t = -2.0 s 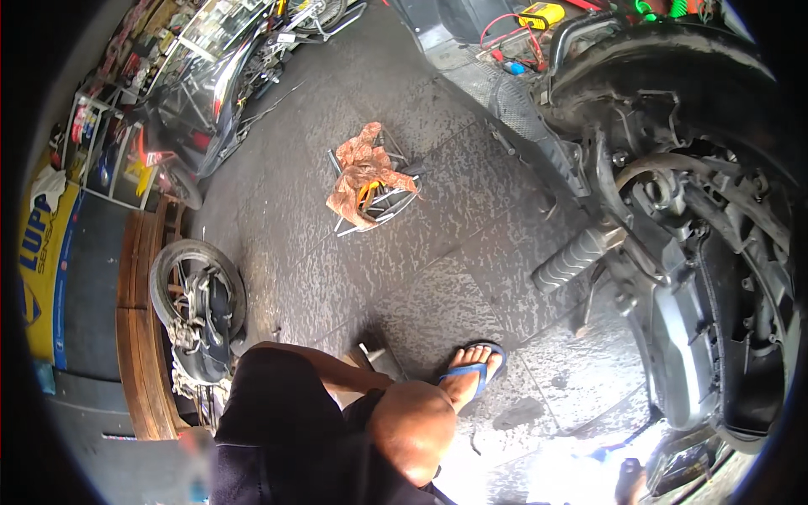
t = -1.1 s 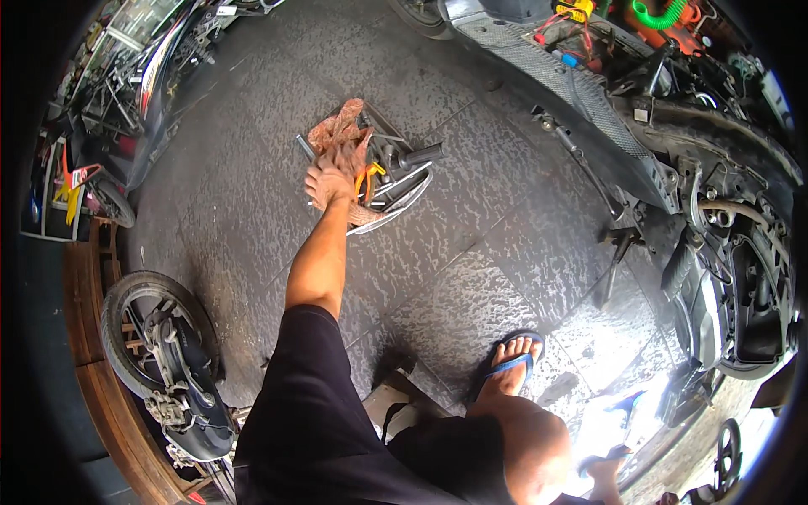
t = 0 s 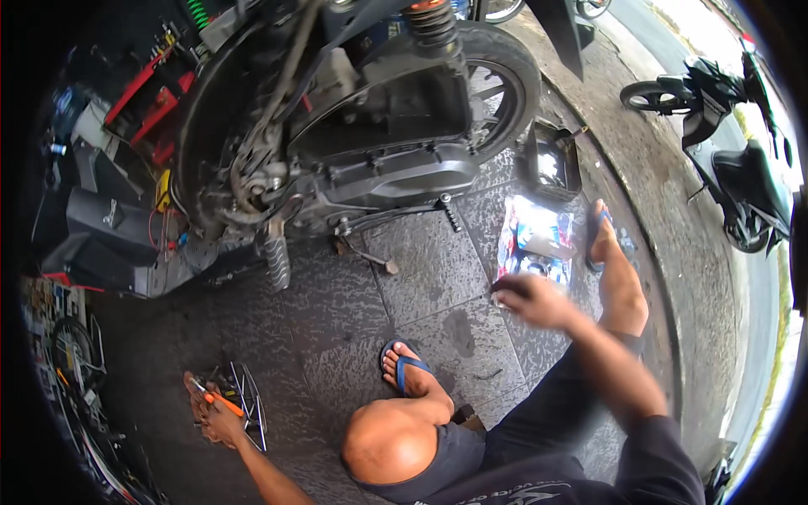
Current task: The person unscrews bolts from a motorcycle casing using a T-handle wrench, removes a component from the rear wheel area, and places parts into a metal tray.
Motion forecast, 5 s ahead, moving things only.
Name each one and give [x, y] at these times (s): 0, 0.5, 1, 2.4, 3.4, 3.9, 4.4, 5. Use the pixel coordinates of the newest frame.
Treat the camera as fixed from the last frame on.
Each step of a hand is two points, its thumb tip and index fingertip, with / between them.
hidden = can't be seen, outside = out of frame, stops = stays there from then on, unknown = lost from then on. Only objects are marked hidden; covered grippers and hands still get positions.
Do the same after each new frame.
orange-handled long-nose pliers: [220, 400] [472, 251] [499, 170] [504, 168] [511, 127] [512, 147] [496, 254] [502, 240]
left hand: [218, 396]/[219, 398] [435, 271]/[441, 279] [411, 189]/[434, 204] [413, 191]/[435, 206] [396, 192]/[425, 209] [399, 192]/[426, 210] [396, 192]/[427, 209] [394, 197]/[429, 209]
right hand: [501, 300]/[498, 292] [453, 282]/[444, 255] [491, 200]/[470, 176] [481, 186]/[473, 172] [495, 189]/[477, 178] [503, 230]/[494, 218] [483, 291]/[486, 282] [548, 178]/[542, 176]

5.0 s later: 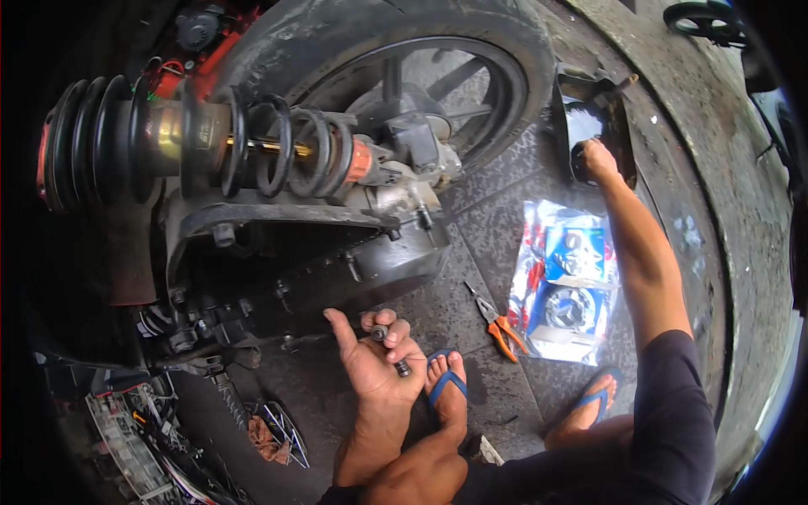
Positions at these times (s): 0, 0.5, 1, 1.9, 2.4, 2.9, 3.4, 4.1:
small steel bolt: hidden hidden hidden [348, 111] [389, 192] [386, 192] [394, 197] [390, 199]
right hand: [585, 153]/[578, 149] [524, 178]/[521, 179] [432, 105]/[413, 103] [363, 121]/[359, 126] [408, 203]/[415, 202] [395, 207]/[410, 216] [410, 220]/[410, 193] [401, 226]/[408, 209]

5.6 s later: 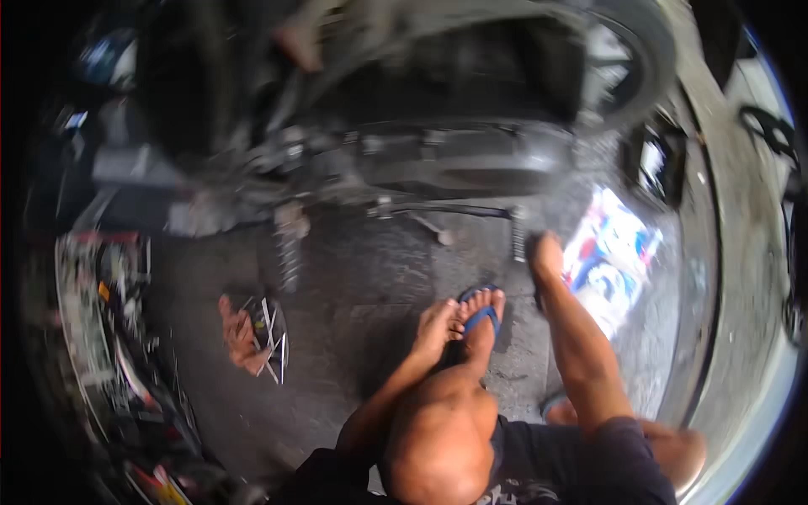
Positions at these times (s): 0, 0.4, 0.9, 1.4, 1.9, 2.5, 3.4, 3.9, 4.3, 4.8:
orange-handled long-nose pliers: [535, 285] [535, 285] [535, 285] [535, 285] [535, 285] [542, 273] [250, 353] [244, 337] stops
orange patterned rag: [247, 353] [247, 353] [247, 353] [262, 383] [376, 318] [325, 361] [266, 358] stops
left hand: [450, 301]/[457, 306] [348, 309]/[360, 320] [284, 343]/[276, 353] [265, 371]/[257, 379] [340, 342]/[326, 319] [295, 361]/[306, 355] [249, 365]/[251, 366] [306, 348]/[303, 355] [297, 354]/[293, 356] [443, 309]/[437, 301]
right hand: [527, 241]/[540, 239] [505, 275]/[514, 270] [577, 256]/[579, 260] [521, 257]/[525, 255] [358, 340]/[347, 327] [533, 284]/[539, 283] [476, 268]/[487, 262] [524, 275]/[533, 273] [479, 298]/[487, 295] [559, 235]/[554, 240]

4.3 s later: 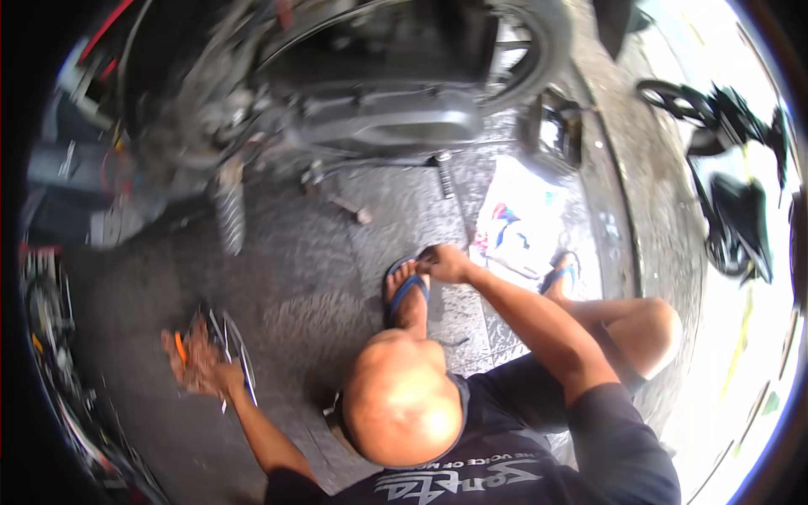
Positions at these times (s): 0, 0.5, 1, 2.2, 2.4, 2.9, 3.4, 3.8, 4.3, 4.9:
left hand: [237, 354]/[232, 358] [388, 276]/[380, 271] [405, 260]/[394, 255] [411, 277]/[397, 276] [411, 276]/[396, 274] [405, 271]/[389, 266] [404, 264]/[387, 262] [353, 365]/[325, 366] [356, 405]/[349, 406] [255, 357]/[243, 367]
right hand: [420, 266]/[426, 265] [491, 201]/[486, 207] [569, 147]/[567, 148] [535, 92]/[524, 86] [503, 64]/[495, 57] [473, 67]/[473, 65] [473, 71]/[465, 65] [488, 64]/[476, 57] [507, 69]/[498, 49] [485, 220]/[486, 217]

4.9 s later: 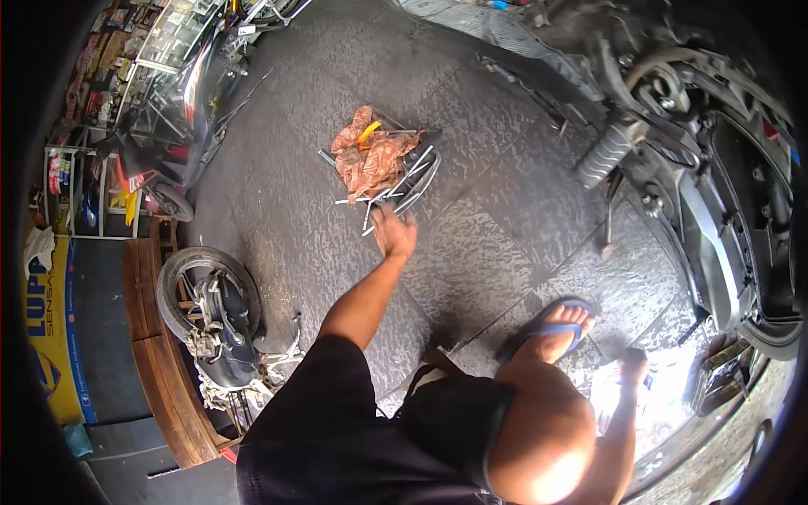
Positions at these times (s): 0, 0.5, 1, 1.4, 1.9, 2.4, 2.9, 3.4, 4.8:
orange patterned rag: [376, 167] [405, 179] [498, 255] [417, 198] [436, 227] [436, 227] [524, 287] [550, 305] hidden
orange patterned rag: [355, 131] [355, 131] [355, 131] [355, 131] [355, 131] [377, 183] [429, 234] [439, 231] hidden
metal tool tray: [390, 168] [390, 168] [390, 168] [368, 180] [404, 209] stops
left hand: [398, 219]/[381, 214] [415, 201]/[406, 195] [502, 239]/[496, 226] [424, 199]/[406, 196] [418, 208]/[400, 205] [397, 198]/[392, 196] [482, 260]/[483, 252] [437, 237]/[436, 231] [533, 285]/[544, 271]
right hand: [631, 346]/[633, 344] [598, 297]/[601, 282] [532, 279]/[527, 266] [638, 305]/[634, 297] [638, 315]/[634, 309] [626, 319]/[622, 315] [492, 287]/[492, 257] [548, 281]/[544, 251] unknown

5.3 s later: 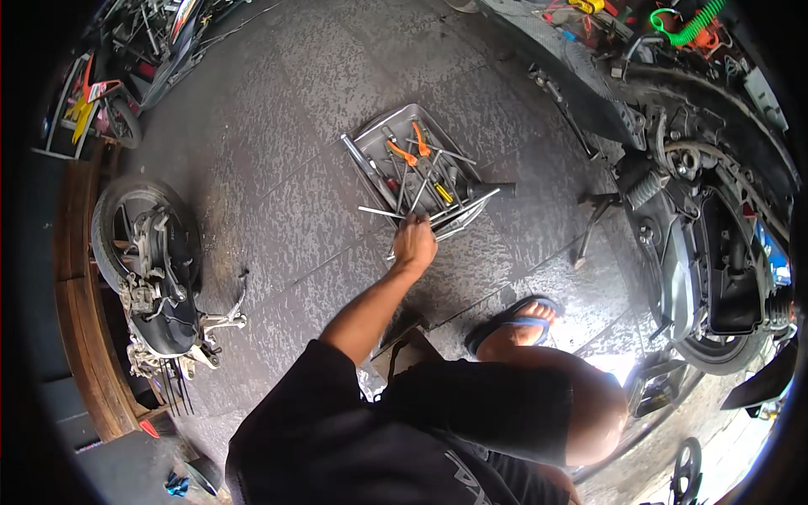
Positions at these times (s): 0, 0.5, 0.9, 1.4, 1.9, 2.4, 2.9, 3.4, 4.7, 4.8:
steel T-handle socket wrench: [452, 215] [449, 210] [479, 218] [564, 386] [638, 367] [644, 342] [639, 330] [636, 333] [612, 309] [614, 311]
left hand: [430, 230]/[427, 223] [436, 248]/[427, 242] [496, 221]/[490, 235] [559, 342]/[562, 334] [667, 362]/[649, 372] [653, 376]/[632, 381] [635, 385]/[615, 392] [634, 381]/[616, 387] [615, 393]/[601, 396] [619, 390]/[605, 394]
right hand: [628, 388]/[637, 375] [701, 388]/[709, 372] [543, 310]/[558, 271] [596, 428]/[584, 429] [615, 414]/[608, 399] [617, 390]/[623, 386] [584, 407]/[598, 402] [587, 408]/[616, 399] [579, 426]/[610, 410] [579, 426]/[601, 406]

